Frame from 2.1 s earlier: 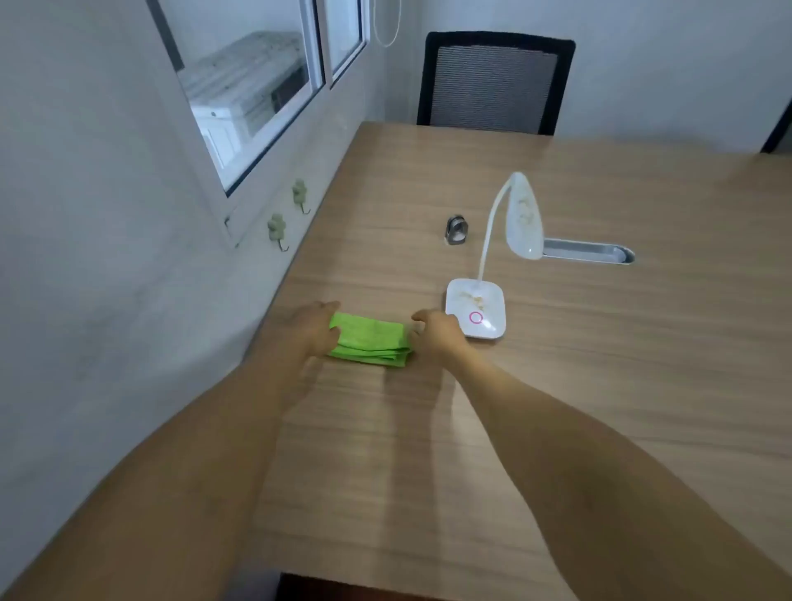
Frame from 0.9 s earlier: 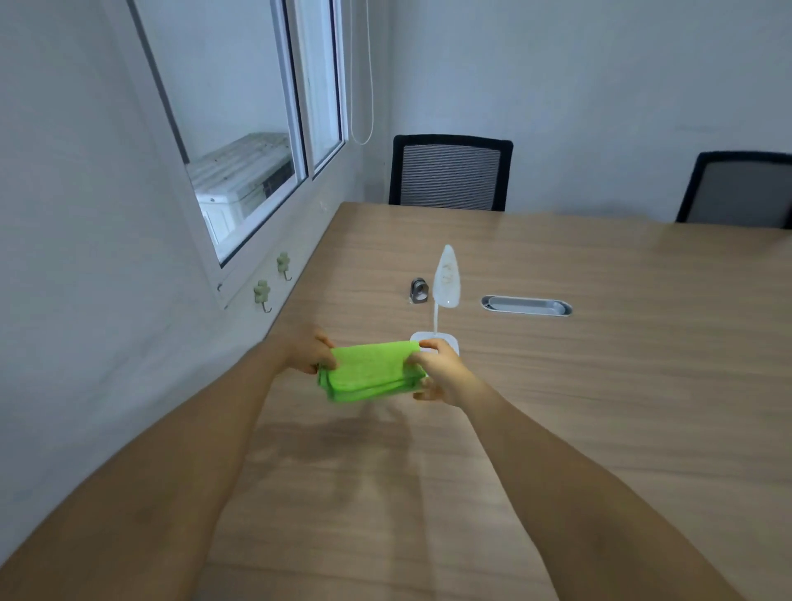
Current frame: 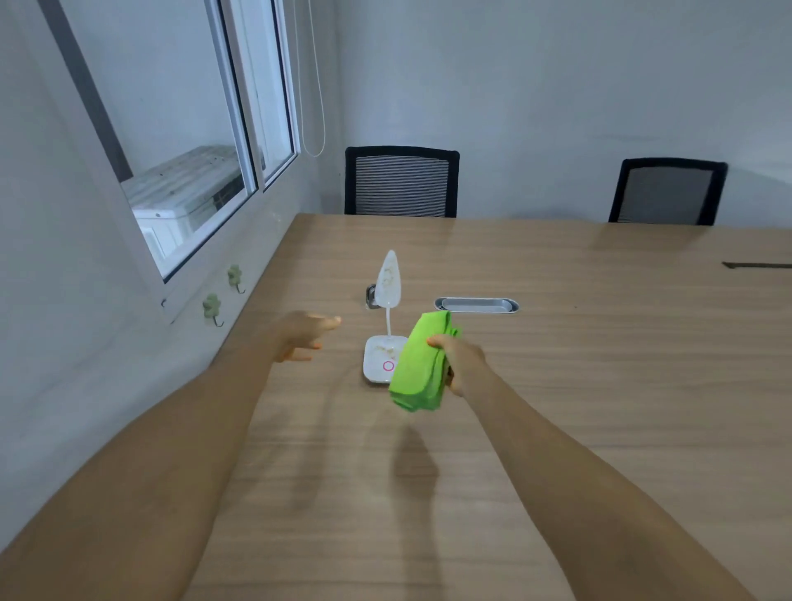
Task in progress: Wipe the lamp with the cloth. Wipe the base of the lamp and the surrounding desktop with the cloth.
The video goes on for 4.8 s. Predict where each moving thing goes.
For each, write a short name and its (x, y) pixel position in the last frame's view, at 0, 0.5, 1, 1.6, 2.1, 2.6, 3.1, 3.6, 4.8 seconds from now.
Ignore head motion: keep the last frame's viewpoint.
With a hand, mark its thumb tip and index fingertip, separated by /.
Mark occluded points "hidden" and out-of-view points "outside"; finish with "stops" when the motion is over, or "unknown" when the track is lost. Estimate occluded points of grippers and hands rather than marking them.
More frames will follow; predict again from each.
folded green cloth: (422, 361) (415, 241) (423, 269) (388, 277) (399, 263) (417, 280) (421, 290) (429, 295) (380, 359)
left hand: (342, 320)/(332, 323) (361, 223)/(390, 249) (360, 223)/(395, 253) (359, 223)/(398, 255) (360, 221)/(393, 256) (361, 220)/(395, 253) (360, 217)/(394, 252) (360, 222)/(394, 254) (301, 419)/(296, 397)
right hand: (421, 344)/(425, 345) (440, 257)/(418, 229) (456, 285)/(428, 257) (427, 287)/(398, 271) (429, 280)/(404, 258) (449, 306)/(422, 279) (455, 312)/(429, 287) (459, 313)/(438, 288) (394, 367)/(381, 356)

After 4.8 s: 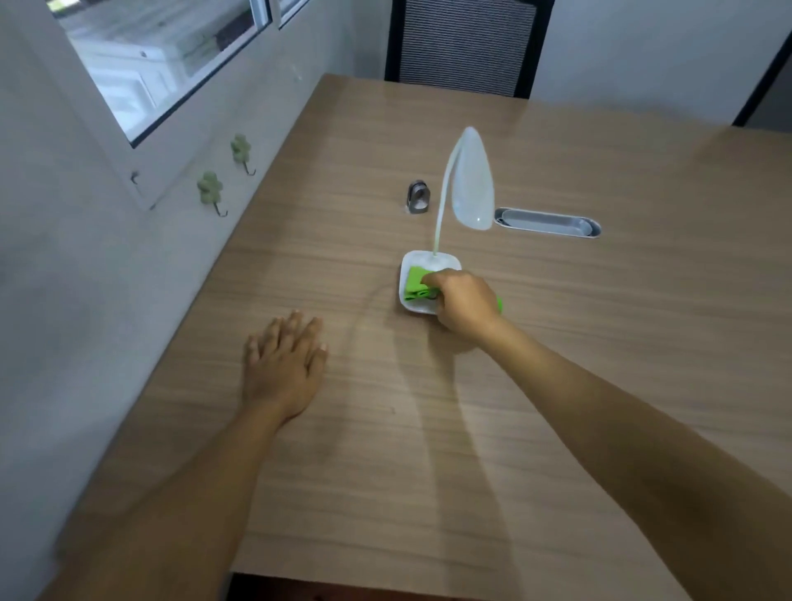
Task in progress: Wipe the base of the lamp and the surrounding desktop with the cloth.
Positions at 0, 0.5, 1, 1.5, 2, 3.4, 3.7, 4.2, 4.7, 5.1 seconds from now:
folded green cloth: (423, 285) (424, 305) (404, 288) (406, 285) (413, 286) (441, 287) (410, 320) (397, 273) (404, 274) (402, 289)
right hand: (442, 298)/(425, 281) (447, 320)/(424, 304) (413, 295)/(397, 285) (414, 295)/(401, 285) (418, 297)/(407, 288) (451, 326)/(441, 289) (421, 348)/(408, 312) (390, 293)/(402, 281) (393, 295)/(409, 290) (394, 304)/(404, 292)

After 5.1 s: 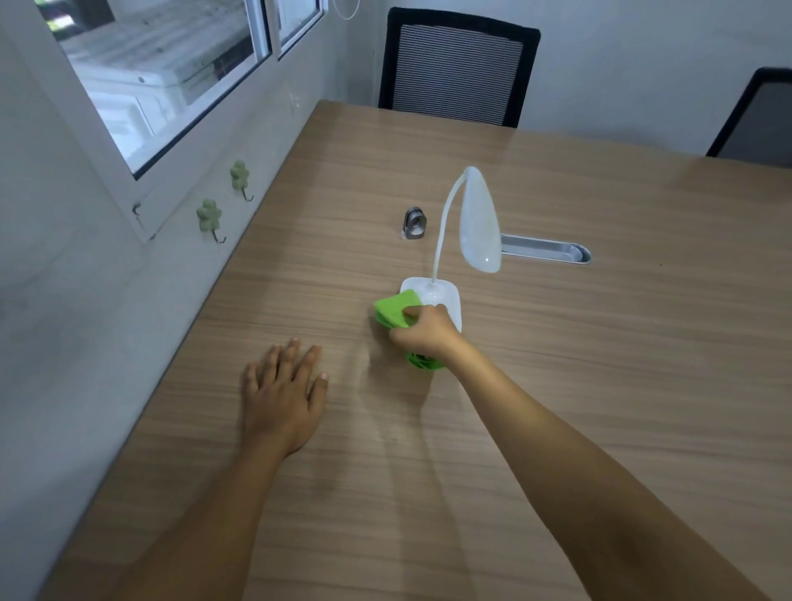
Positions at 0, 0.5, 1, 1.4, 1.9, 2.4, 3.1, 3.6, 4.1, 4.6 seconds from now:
folded green cloth: (402, 317) (403, 324) (404, 302) (403, 289) (448, 331) (466, 323) (463, 319) (392, 313) (316, 304) (317, 302)
right hand: (394, 332)/(403, 320) (397, 326)/(398, 304) (394, 314)/(410, 302) (391, 305)/(410, 288) (444, 353)/(450, 318) (452, 335)/(462, 317) (448, 325)/(460, 309) (389, 349)/(397, 302) (345, 322)/(319, 289) (329, 314)/(326, 284)

